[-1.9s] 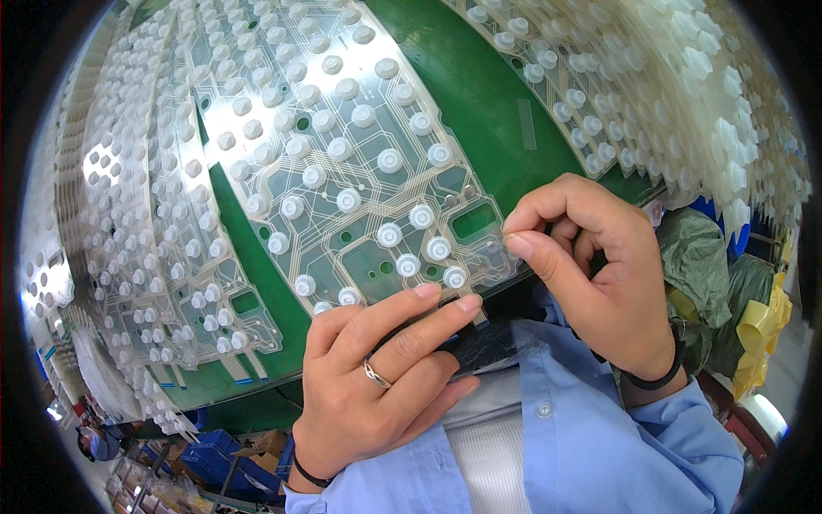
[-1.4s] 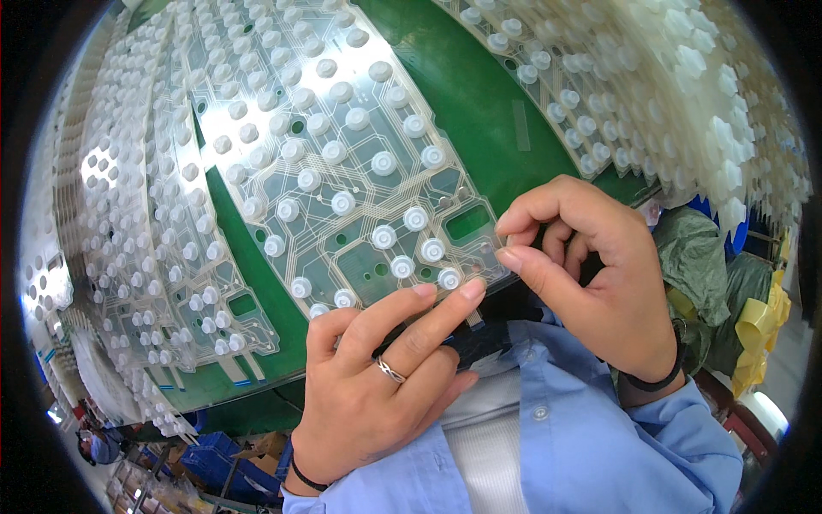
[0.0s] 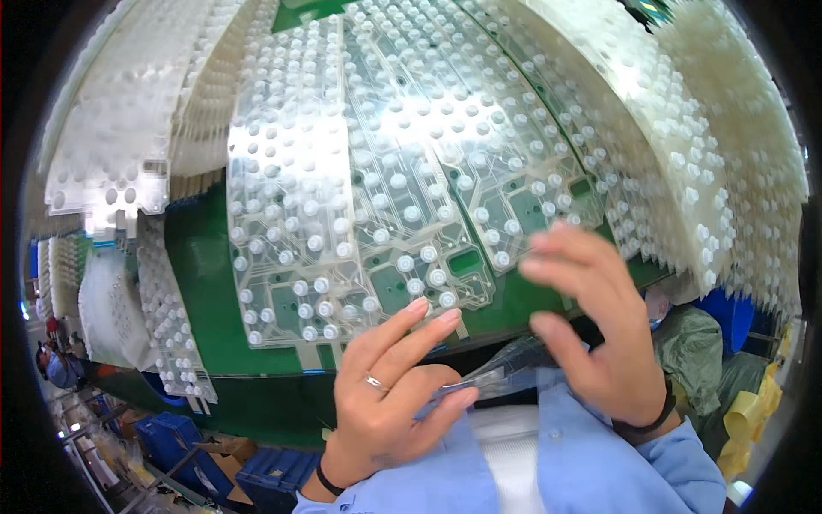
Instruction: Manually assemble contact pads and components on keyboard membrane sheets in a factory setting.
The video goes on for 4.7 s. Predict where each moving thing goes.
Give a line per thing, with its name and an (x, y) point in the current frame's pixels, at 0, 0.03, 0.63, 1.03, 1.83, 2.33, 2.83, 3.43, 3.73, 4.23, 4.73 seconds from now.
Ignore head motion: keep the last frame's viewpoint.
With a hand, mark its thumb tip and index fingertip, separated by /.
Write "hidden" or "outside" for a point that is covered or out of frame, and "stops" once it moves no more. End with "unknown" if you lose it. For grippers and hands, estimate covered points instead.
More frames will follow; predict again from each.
clear plastic backing film with contact pads: (495, 373) (494, 374) (466, 372) (473, 375) (470, 377) (469, 379) (466, 380) (454, 374) (452, 380) (464, 392) (484, 379)
left hand: (468, 393)/(446, 381) (464, 393)/(442, 381) (451, 383)/(417, 375) (444, 394)/(409, 382) (449, 400)/(409, 386) (450, 402)/(408, 389) (449, 404)/(405, 388) (429, 390)/(392, 377) (431, 391)/(393, 388) (442, 386)/(410, 393) (462, 399)/(427, 391)
right hand: (541, 318)/(536, 266) (532, 346)/(528, 298) (509, 362)/(511, 348) (524, 257)/(523, 248) (495, 263)/(494, 255) (497, 260)/(493, 254) (493, 263)/(491, 257) (523, 245)/(521, 209) (492, 346)/(487, 301) (504, 402)/(498, 391) (503, 306)/(500, 297)

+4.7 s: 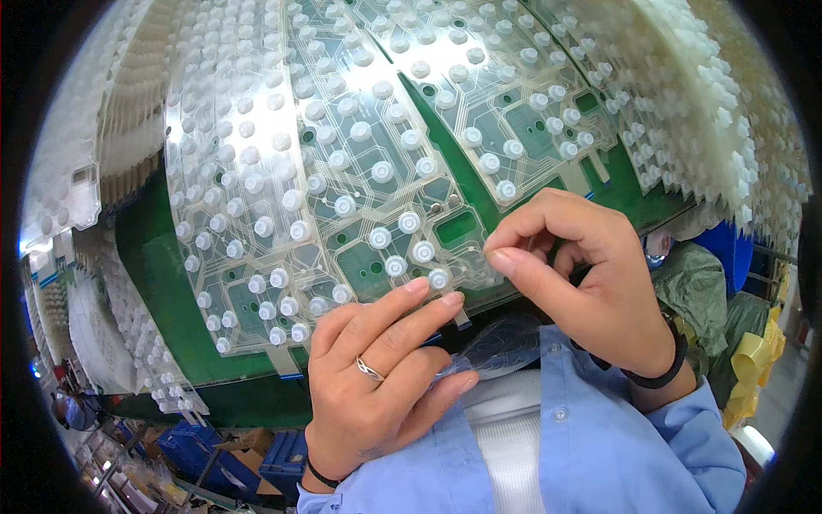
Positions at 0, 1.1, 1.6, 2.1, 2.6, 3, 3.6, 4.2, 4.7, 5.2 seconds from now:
clear keyboard membrane sheet with white domes: (357, 139) (357, 139) (357, 139) (357, 139) (363, 140) (442, 40) (467, 26) (491, 56) stops
clear keyboard membrane sheet with white domes: (238, 167) (238, 167) (238, 167) (238, 167) (238, 167) (323, 111) (327, 100) (337, 107) (337, 107) (332, 117)
clear plastic backing film with contact pads: (491, 350) (490, 349) (493, 346) (463, 366) (426, 409) (431, 353) (443, 344) (470, 372) (474, 381) (474, 355)
left hand: (468, 375)/(427, 372) (469, 383)/(428, 374) (467, 377)/(430, 373) (430, 384)/(397, 386) (432, 431)/(407, 416) (398, 368)/(365, 358) (413, 352)/(383, 352) (453, 403)/(416, 388) (501, 389)/(459, 370) (442, 361)/(393, 355)
right hand: (504, 261)/(498, 251) (502, 254)/(496, 247) (508, 228)/(514, 198) (501, 354)/(511, 354) (438, 365)/(439, 295) (599, 131)/(570, 70) (619, 123)/(601, 83) (627, 262)/(652, 191) (492, 388)/(492, 372) (553, 193)/(542, 185)

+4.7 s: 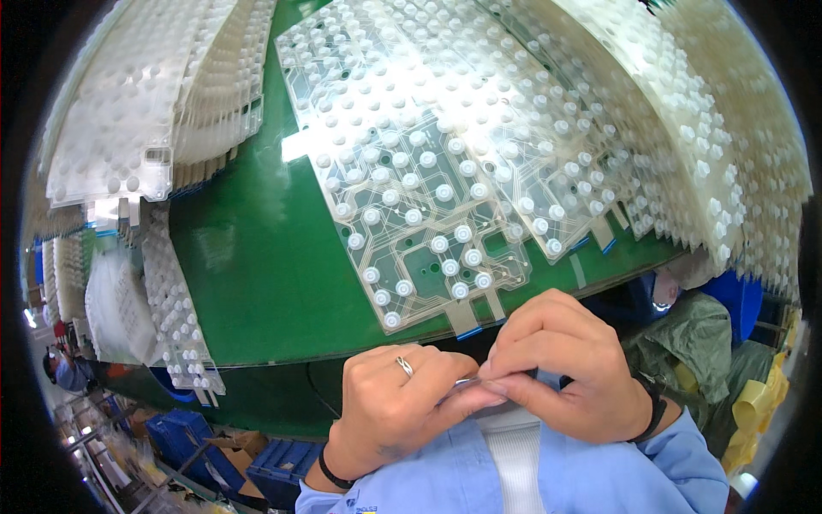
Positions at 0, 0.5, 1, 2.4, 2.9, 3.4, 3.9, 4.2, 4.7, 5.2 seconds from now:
clear keyboard membrane sheet with white domes: (392, 152) (387, 156) (381, 167) (382, 180) stops
clear plastic backing film with contact pads: (478, 382) (480, 364) (477, 366) (474, 367) (476, 365) (456, 393) (476, 397) (507, 364) (501, 361) (500, 362)
left hand: (500, 394)/(467, 373) (453, 367)/(413, 356) (459, 387)/(413, 370) (464, 392)/(412, 372) (464, 390)/(412, 371) (467, 394)/(445, 364) (493, 411)/(454, 395) (481, 401)/(442, 391) (473, 389)/(441, 383) (474, 392)/(441, 385)
right hand: (493, 388)/(493, 371) (553, 233)/(545, 226) (504, 257)/(503, 247) (504, 257)/(503, 251) (502, 256)/(497, 248) (490, 400)/(490, 371) (507, 404)/(498, 385) (546, 308)/(542, 297) (517, 293)/(516, 289) (519, 292)/(516, 288)

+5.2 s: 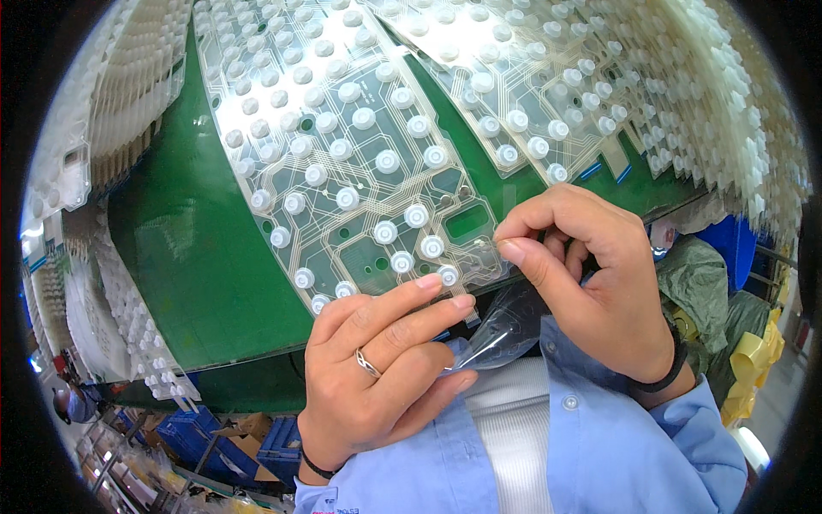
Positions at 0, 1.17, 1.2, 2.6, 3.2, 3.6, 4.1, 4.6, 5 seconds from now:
clear keyboard membrane sheet with white domes: hidden hidden hidden outside (448, 15) (446, 26) (443, 39) (449, 119) (424, 157)
clear keyboard membrane sheet with white domes: (506, 41) (506, 41) (506, 41) (506, 41) (506, 41) (506, 41) (438, 36) (447, 117) (424, 162)
clear keyboard membrane sheet with white domes: (331, 131) (331, 131) (331, 131) (324, 93) outside outside (438, 34) (452, 126) (420, 170)
left hand: (469, 373)/(427, 369) (460, 380)/(423, 377) (461, 378)/(424, 376) (88, 360)/(79, 352) unknown
right hand: (516, 246)/(513, 242) (506, 244)/(527, 226) (508, 237)/(527, 218) (511, 236)/(494, 263) (575, 227)/(565, 95) (592, 110)/(569, 78) (611, 201)/(611, 133) (599, 238)/(570, 216) (592, 248)/(577, 213)

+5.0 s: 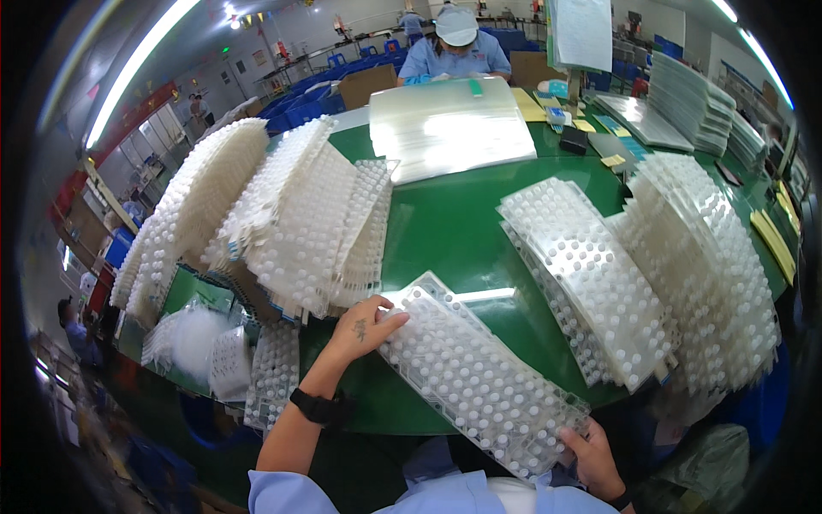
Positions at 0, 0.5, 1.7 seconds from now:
clear keyboard membrane sheet with white domes: (478, 377) (481, 379) (585, 289)
clear keyboard membrane sheet with white domes: (478, 379) (482, 378) (584, 290)
clear keyboard membrane sheet with white domes: (475, 383) (478, 380) (585, 290)
left hand: (407, 320)/(387, 311) (402, 307)/(391, 282) (531, 166)/(527, 185)
right hand: (561, 432)/(559, 415) (555, 436)/(552, 421) (646, 377)/(664, 357)

